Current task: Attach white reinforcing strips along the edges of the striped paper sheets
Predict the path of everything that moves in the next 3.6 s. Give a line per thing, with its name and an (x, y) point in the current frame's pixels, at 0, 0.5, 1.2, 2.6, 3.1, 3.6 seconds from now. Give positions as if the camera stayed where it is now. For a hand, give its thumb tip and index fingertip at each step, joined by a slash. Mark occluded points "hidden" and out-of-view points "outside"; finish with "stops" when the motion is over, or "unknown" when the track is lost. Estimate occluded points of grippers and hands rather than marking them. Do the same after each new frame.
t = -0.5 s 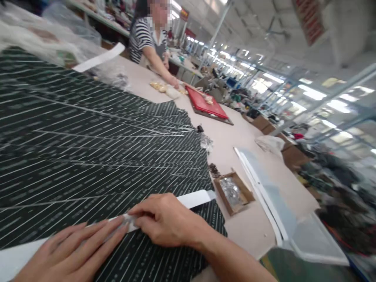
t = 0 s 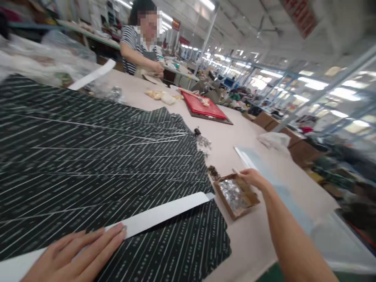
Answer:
white reinforcing strip: (103, 236) (102, 238) (95, 243) (94, 242) (98, 242) (102, 241)
white-wrapped hand tool: (241, 175) (217, 185) (159, 206) (119, 231) (61, 243) (80, 235)

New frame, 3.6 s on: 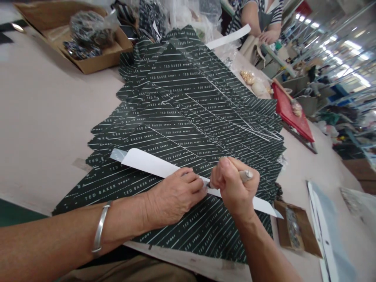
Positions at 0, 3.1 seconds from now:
white-wrapped hand tool: (231, 179) (310, 225)
left hand: (197, 200)/(205, 193) (199, 167)/(205, 156)
right hand: (226, 161)/(230, 188) (319, 212)/(307, 210)

